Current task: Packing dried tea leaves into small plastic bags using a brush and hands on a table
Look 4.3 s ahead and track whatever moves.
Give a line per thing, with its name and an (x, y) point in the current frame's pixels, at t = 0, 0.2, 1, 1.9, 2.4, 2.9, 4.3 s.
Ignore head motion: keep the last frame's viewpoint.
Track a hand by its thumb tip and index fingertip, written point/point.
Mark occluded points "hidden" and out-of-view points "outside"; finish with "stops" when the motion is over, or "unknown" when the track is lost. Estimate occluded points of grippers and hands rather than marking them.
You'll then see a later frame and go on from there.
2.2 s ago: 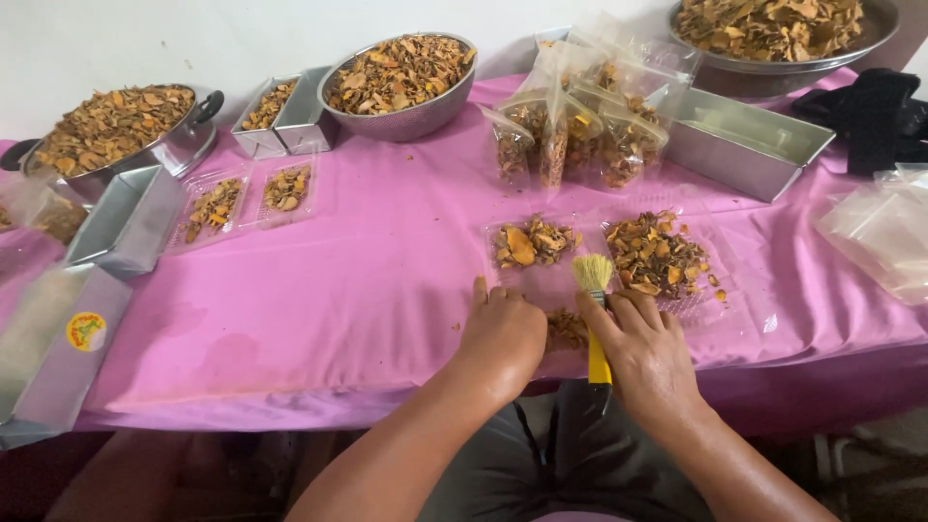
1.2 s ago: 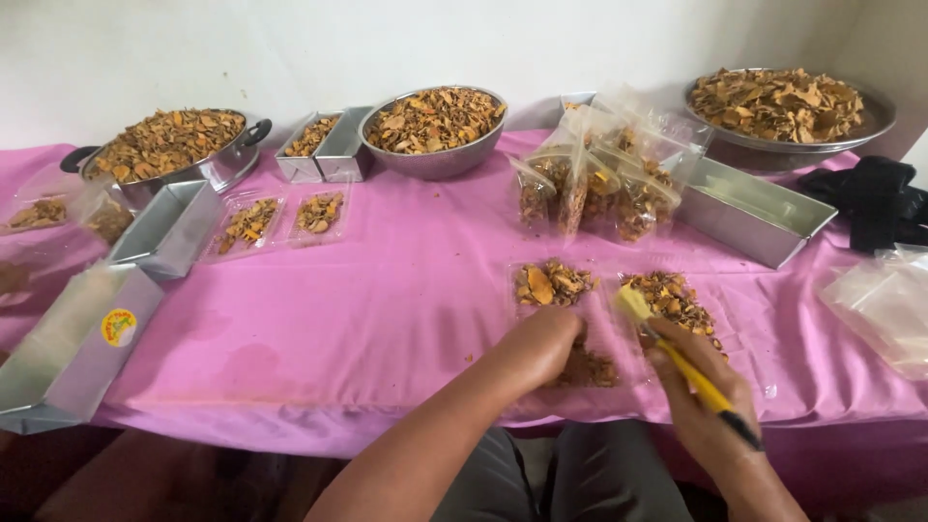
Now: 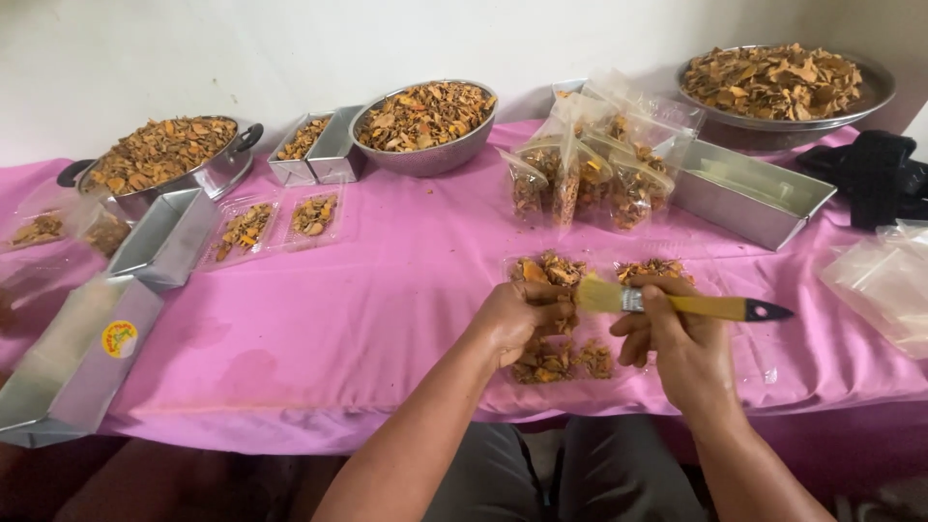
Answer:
yellow-handled brush: (679, 304) (659, 326) (658, 319) (674, 304) (659, 310) (665, 319) (746, 329)
pinch of dried tea leaves: (563, 306) (556, 309) (556, 299) (556, 301) (548, 298) (550, 293) (552, 264)
left hand: (579, 309)/(573, 292) (563, 306)/(556, 290) (563, 302)/(557, 275) (570, 317)/(561, 267) (560, 301)/(544, 265) (549, 309)/(534, 245) (526, 267)/(560, 238)
right hand: (654, 291)/(632, 281) (630, 321)/(617, 317) (629, 318)/(615, 309) (646, 293)/(627, 281) (631, 303)/(611, 288) (635, 313)/(616, 311) (710, 310)/(691, 300)

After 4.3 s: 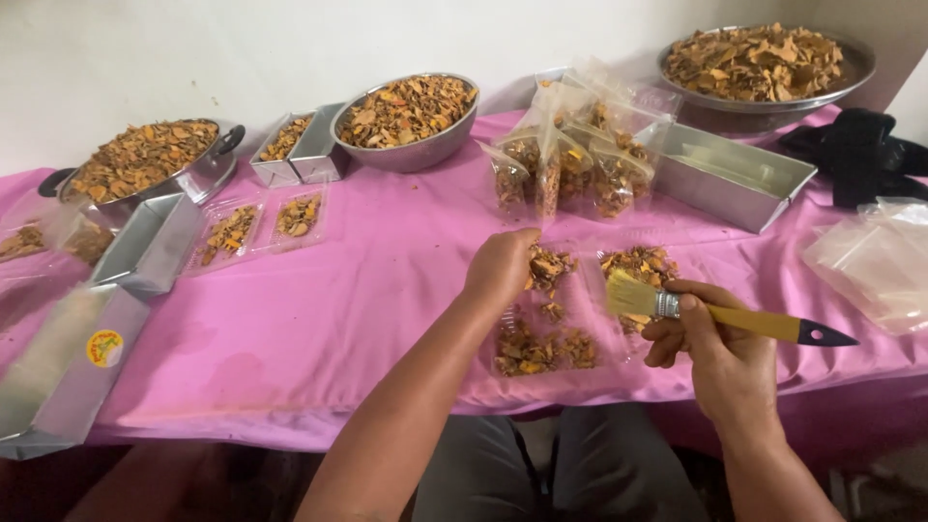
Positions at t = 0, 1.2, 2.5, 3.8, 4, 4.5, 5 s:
yellow-handled brush: (722, 315) (614, 366) (624, 361) (656, 323) (639, 339) (646, 324) (681, 333)
pinch of dried tea leaves: hidden hidden (555, 350) (548, 304) (539, 299) (536, 292) (512, 237)
left hand: (508, 259)/(541, 228) (542, 335)/(551, 334) (544, 352)/(577, 342) (559, 310)/(564, 289) (550, 297)/(550, 279) (541, 288)/(541, 269) (518, 242)/(528, 225)
right hand: (686, 297)/(669, 287) (607, 375)/(598, 323) (603, 351)/(604, 321) (625, 309)/(613, 293) (609, 331)/(593, 320) (613, 311)/(601, 298) (647, 320)/(631, 305)

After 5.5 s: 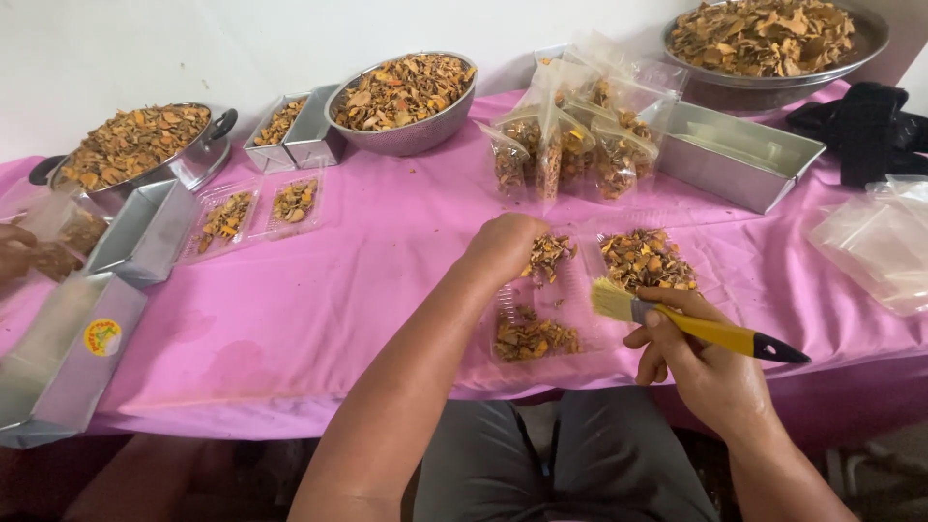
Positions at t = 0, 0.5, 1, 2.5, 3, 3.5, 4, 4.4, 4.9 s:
yellow-handled brush: (693, 326) (663, 327) (648, 326) (637, 328) (638, 329) (636, 331) (661, 318) (662, 317) (659, 303)
left hand: (529, 245)/(556, 230) (536, 315)/(552, 300) (533, 332)/(553, 330) (499, 330)/(516, 329) (515, 320)/(538, 314) (562, 318)/(552, 312) (546, 310)/(550, 300) (547, 293)/(543, 275) (553, 298)/(545, 283)
right hand: (655, 314)/(638, 298) (627, 319)/(617, 302) (616, 317)/(606, 300) (607, 325)/(595, 300) (607, 325)/(597, 299) (604, 326)/(594, 303) (624, 308)/(613, 282) (631, 308)/(610, 288) (626, 292)/(611, 269)

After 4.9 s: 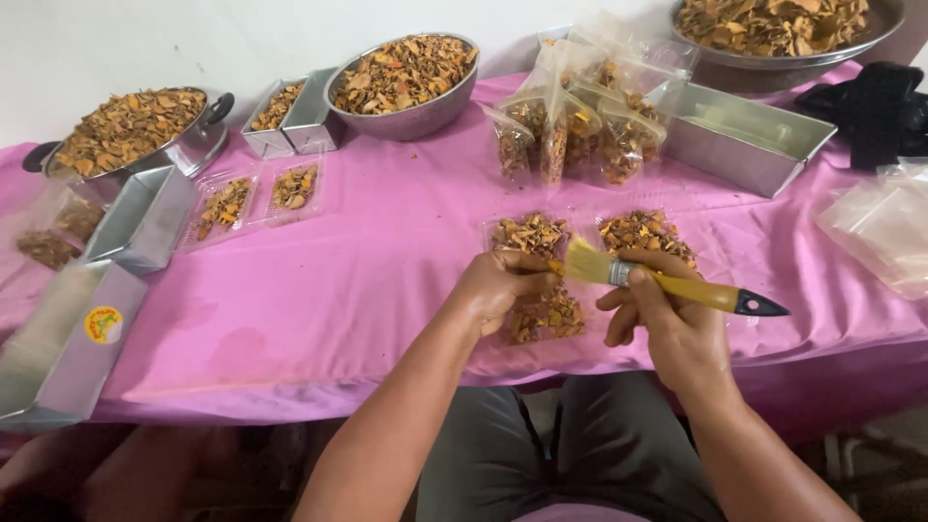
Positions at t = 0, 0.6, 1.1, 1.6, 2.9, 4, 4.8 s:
yellow-handled brush: (670, 286) (654, 306) (678, 285) (671, 290) (690, 311) (684, 314) (650, 308)
pinch of dried tea leaves: (554, 270) (547, 260) (540, 251) (545, 239) hidden hidden hidden
pinch of dried tea leaves: hidden hidden hidden hidden hidden (553, 330) (549, 278)
left hand: (560, 282)/(552, 267) (555, 270)/(542, 262) (546, 259)/(536, 248) (548, 247)/(543, 234) (553, 306)/(556, 317) (548, 339)/(561, 353) (561, 279)/(557, 255)
right hand: (637, 274)/(620, 251) (621, 302)/(603, 286) (648, 271)/(628, 247) (637, 278)/(628, 264) (656, 298)/(645, 275) (653, 300)/(642, 284) (622, 301)/(607, 273)

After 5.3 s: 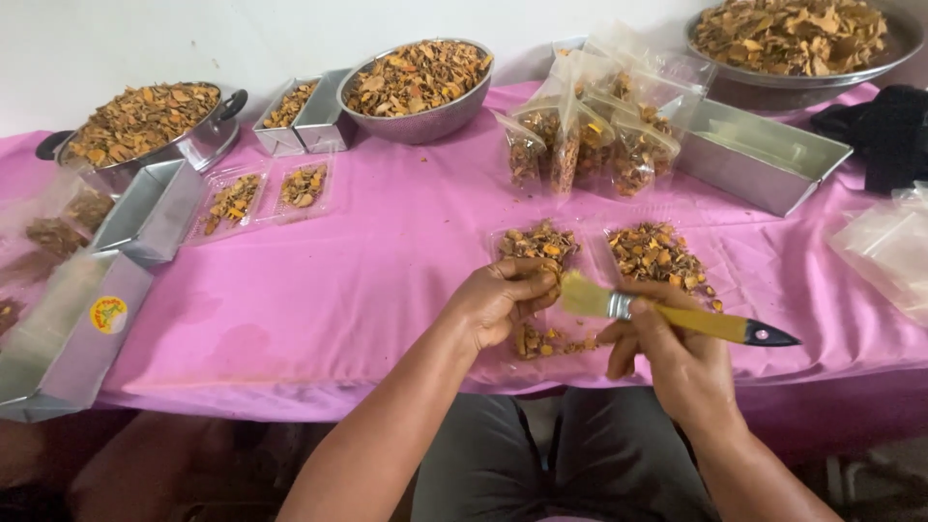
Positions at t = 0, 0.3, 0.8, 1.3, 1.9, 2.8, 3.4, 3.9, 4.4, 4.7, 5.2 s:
yellow-handled brush: (674, 316) (677, 322) (718, 333) (706, 335) (690, 339) (676, 338) (671, 338) (670, 338) (677, 335) (663, 334) (664, 340)
pinch of dried tea leaves: (550, 276) (545, 257) (536, 230) hidden hidden hidden hidden hidden hidden hidden hidden
pinch of dried tea leaves: hidden hidden hidden hidden hidden hidden (550, 356) (548, 354) (547, 339) (548, 295) (553, 285)
left hand: (551, 277)/(548, 261) (547, 262)/(539, 243) (513, 234)/(550, 218) (550, 239)/(572, 224) (526, 322)/(537, 321) (589, 359)/(594, 345) (551, 372)/(572, 370) (538, 354)/(530, 375) (529, 343)/(552, 353) (559, 323)/(570, 300) (556, 305)/(557, 284)
right hand: (635, 306)/(618, 285) (639, 313)/(622, 290) (680, 316)/(662, 304) (668, 319)/(653, 305) (655, 327)/(642, 307) (640, 325)/(631, 306) (636, 326)/(627, 306) (636, 327)/(628, 307) (643, 324)/(631, 302) (630, 327)/(616, 307) (632, 330)/(613, 313)

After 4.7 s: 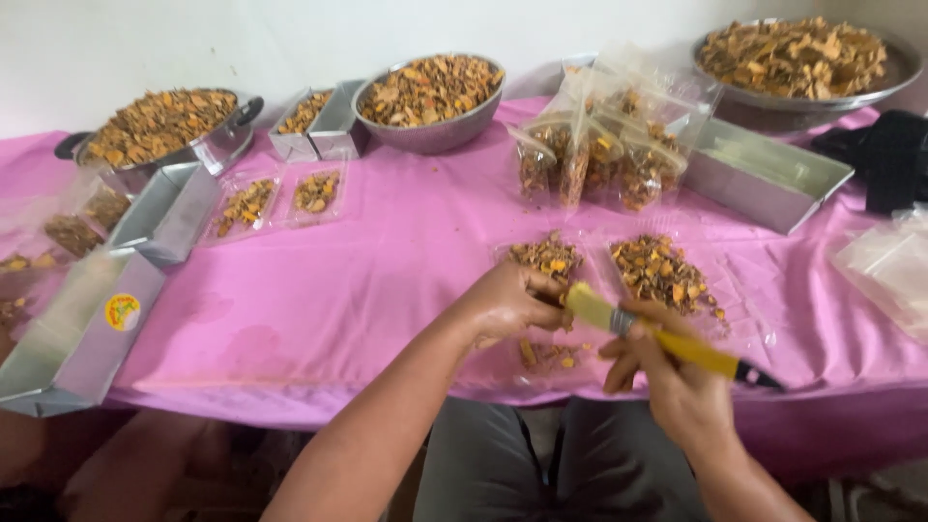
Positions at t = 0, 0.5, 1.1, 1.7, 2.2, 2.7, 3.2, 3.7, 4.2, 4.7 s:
yellow-handled brush: (667, 339) (668, 345) (701, 342) (708, 342) (703, 344) (665, 345) stops
pinch of dried tea leaves: (557, 299) (561, 290) (537, 226) hidden hidden hidden hidden hidden hidden hidden
left hand: (567, 326)/(577, 305) (564, 309)/(565, 289) (542, 234)/(551, 217) (561, 245)/(567, 244) (520, 253)/(535, 267) (545, 337)/(534, 345) (561, 358)/(561, 369) (578, 358)/(578, 357) (544, 355)/(532, 363) (521, 333)/(532, 343)
right hand: (636, 331)/(622, 313) (637, 335)/(619, 319) (669, 327)/(649, 311) (675, 328)/(657, 313) (669, 330)/(652, 312) (636, 335)/(625, 313) stops

